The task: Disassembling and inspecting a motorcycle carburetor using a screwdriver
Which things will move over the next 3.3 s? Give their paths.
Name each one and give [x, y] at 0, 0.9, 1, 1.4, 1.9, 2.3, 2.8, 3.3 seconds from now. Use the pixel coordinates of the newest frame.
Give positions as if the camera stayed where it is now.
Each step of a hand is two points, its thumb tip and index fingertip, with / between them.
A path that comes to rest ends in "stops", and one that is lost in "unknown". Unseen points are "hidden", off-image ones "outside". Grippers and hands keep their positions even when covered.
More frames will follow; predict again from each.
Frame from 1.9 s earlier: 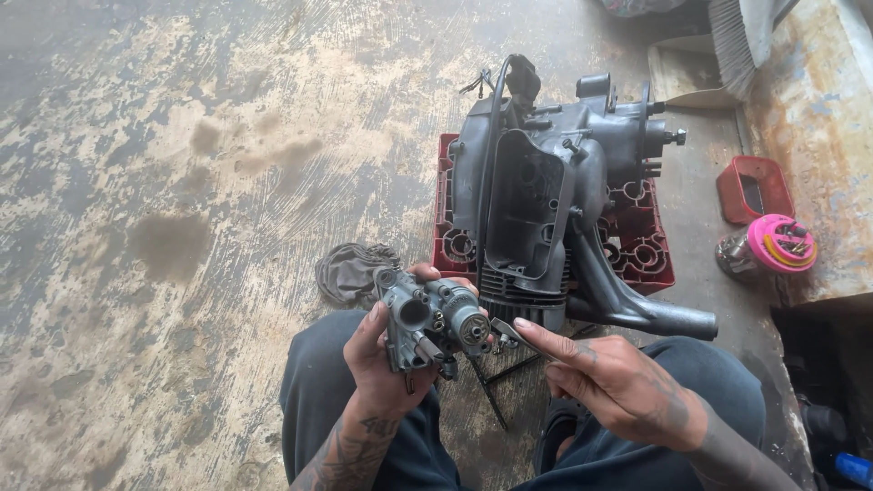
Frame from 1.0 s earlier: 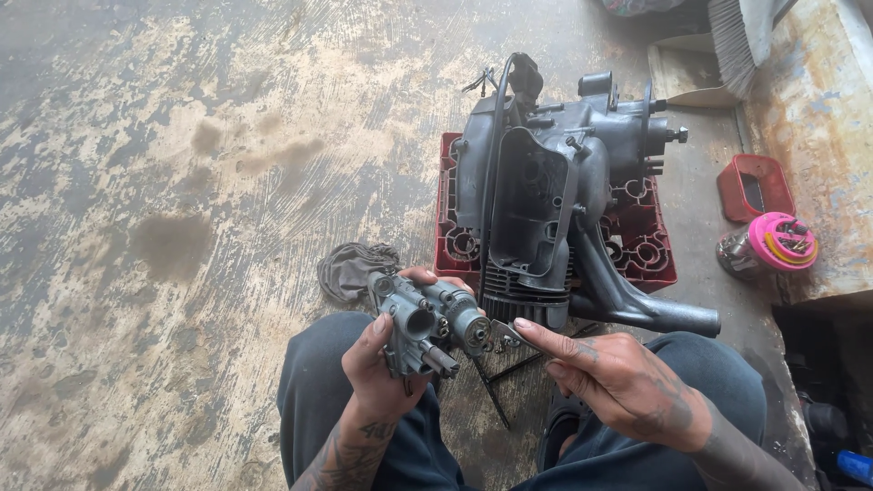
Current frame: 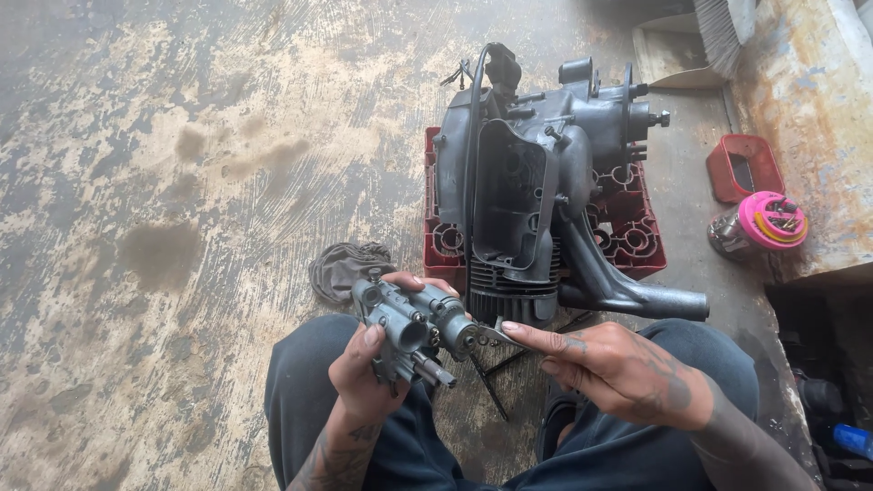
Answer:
gray metal carburetor body: [405, 337] [420, 339] [420, 337] [426, 341] [437, 347] [470, 352] [485, 356] [453, 340]
small steel wrench: [510, 340] [527, 359] [527, 359] [527, 367] [536, 373] [551, 373] hidden hidden
carburetor float chamber cover with white float: [453, 327] [464, 341] [464, 341] [470, 349] [480, 358] [512, 363] [527, 373] [498, 351]
small round metal cap: [467, 341] [476, 358] [476, 359] [480, 367] [491, 375] [526, 378] [538, 390] [560, 383]
left hand: [382, 334]/[418, 281] [397, 322]/[447, 291] [396, 320]/[447, 290] [413, 325]/[456, 298] [421, 332]/[464, 306] [459, 337]/[495, 311] [474, 337]/[510, 317] [442, 325]/[479, 299]
right hand: [550, 372]/[506, 326] [564, 378]/[514, 351] [561, 380]/[513, 353] [565, 383]/[516, 359] [561, 391]/[517, 366] [552, 390]/[534, 367] [554, 387]/[580, 407] [577, 385]/[618, 409]

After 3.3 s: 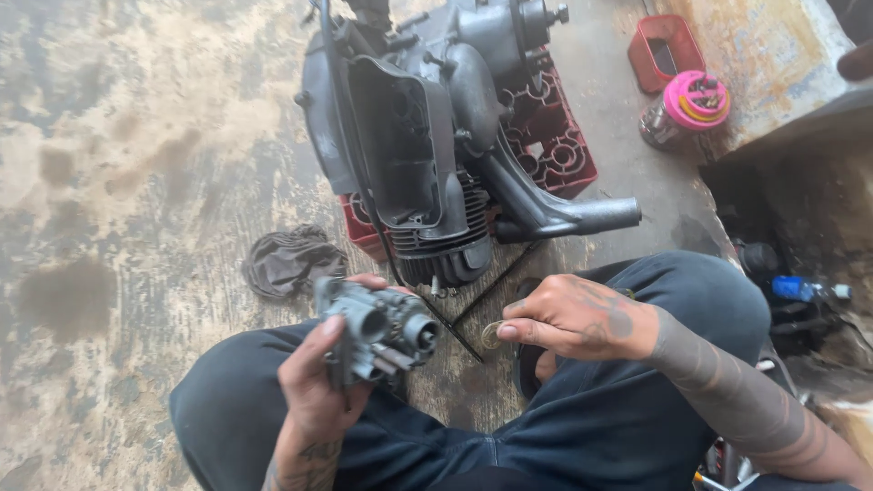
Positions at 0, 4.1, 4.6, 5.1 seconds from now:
yellow-handled flathead screwdriver: hidden [713, 488] [699, 460] [628, 403]
right hand: [507, 333]/[553, 343] [778, 456]/[754, 482] [791, 443]/[765, 471] [621, 396]/[625, 393]

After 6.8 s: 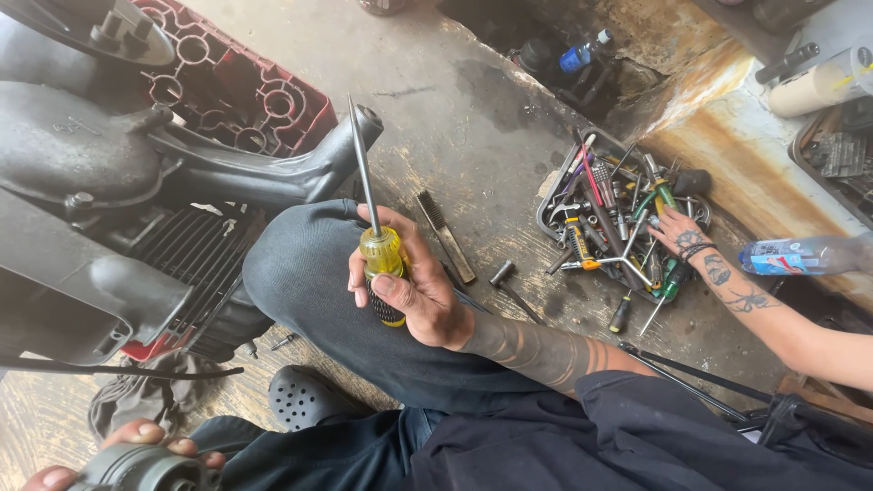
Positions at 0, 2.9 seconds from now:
yellow-handled flathead screwdriver: [378, 240] [497, 227]
left hand: [76, 465]/[128, 424] outside/[45, 419]
right hand: [376, 280]/[364, 212] [488, 252]/[493, 206]

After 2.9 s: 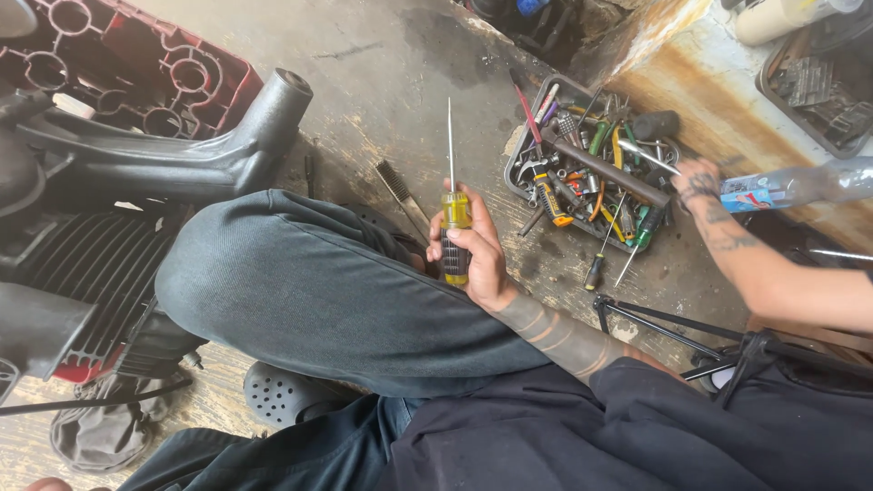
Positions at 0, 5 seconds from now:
yellow-handled flathead screwdriver: [454, 202] [28, 401]
left hand: outside/[14, 472] outside
right hand: [446, 230]/[446, 180] [113, 418]/outside

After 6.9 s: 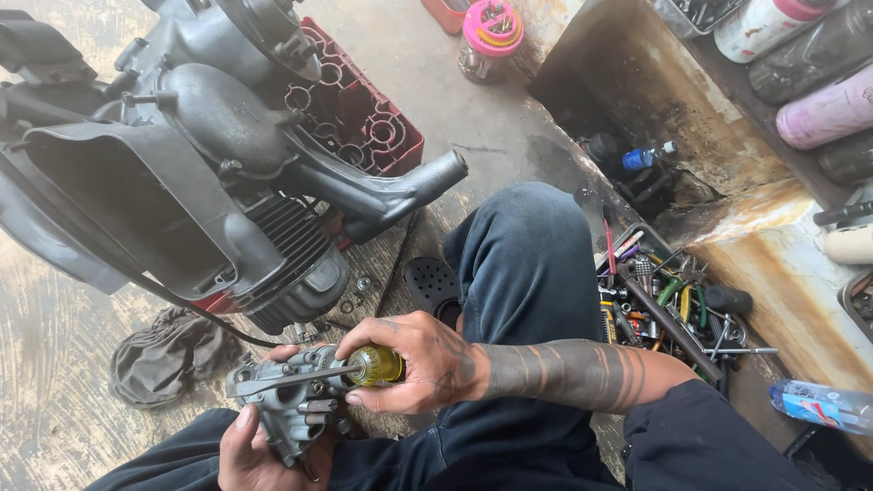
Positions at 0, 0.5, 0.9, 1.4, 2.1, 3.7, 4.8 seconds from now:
gray metal carburetor body: [286, 405] [290, 403] [291, 413] [268, 454] outside outside outside
yellow-handled flathead screwdriver: [363, 367] [371, 361] [400, 363] [461, 332] [468, 313] [417, 333] hidden
carburetor float chamber cover with white float: [334, 375] [338, 377] [358, 375] [405, 355] [442, 332] [406, 350] hidden
left hand: [252, 409]/[290, 346] [253, 416]/[287, 346] [257, 425]/[286, 357] [210, 478]/[267, 393] outside/[197, 444] outside/[147, 473] outside/[142, 476]
right hand: [362, 398]/[348, 358] [365, 394]/[346, 354] [388, 396]/[369, 359] [446, 366]/[418, 324] [468, 336]/[450, 313] [428, 348]/[412, 333] [445, 275]/[448, 269]

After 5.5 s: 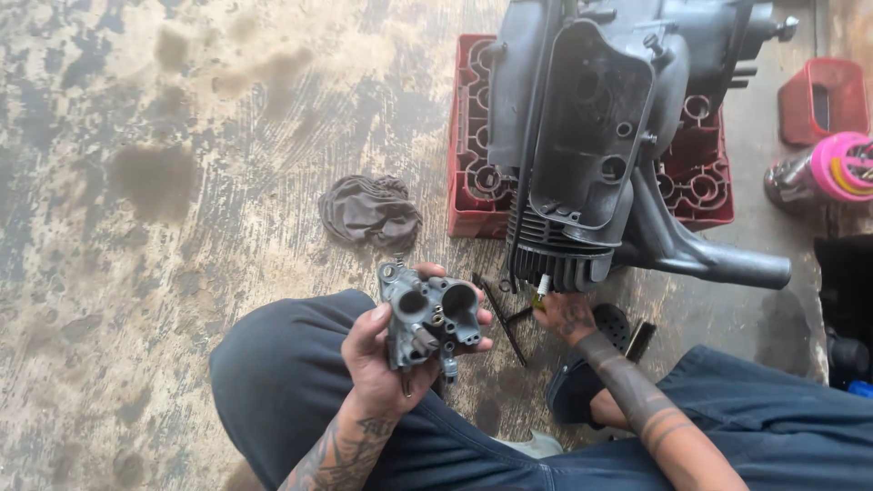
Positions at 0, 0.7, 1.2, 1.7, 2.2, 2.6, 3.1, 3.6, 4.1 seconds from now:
gray metal carburetor body: [428, 315] [405, 341] [469, 371] [480, 367] [484, 369] [486, 363] [488, 360] [486, 347] [493, 354]
yellow-handled flathead screwdriver: [539, 300] [602, 376] [634, 449] [642, 453] [642, 447] [630, 433] [621, 423] [618, 386] [627, 383]
left hand: [384, 306]/[438, 265] [411, 379]/[420, 293] [484, 412]/[492, 336] [496, 412]/[506, 341] [500, 414]/[511, 345] [508, 405]/[511, 339] [509, 401]/[508, 337] [504, 367]/[499, 318] [509, 379]/[507, 326]
right hand: [534, 313]/[538, 294] [608, 395]/[578, 378] [657, 447]/[592, 443] [667, 459]/[598, 447] [665, 458]/[597, 442] [645, 446]/[592, 421] [633, 445]/[594, 401] [613, 406]/[608, 357] [626, 401]/[638, 367]

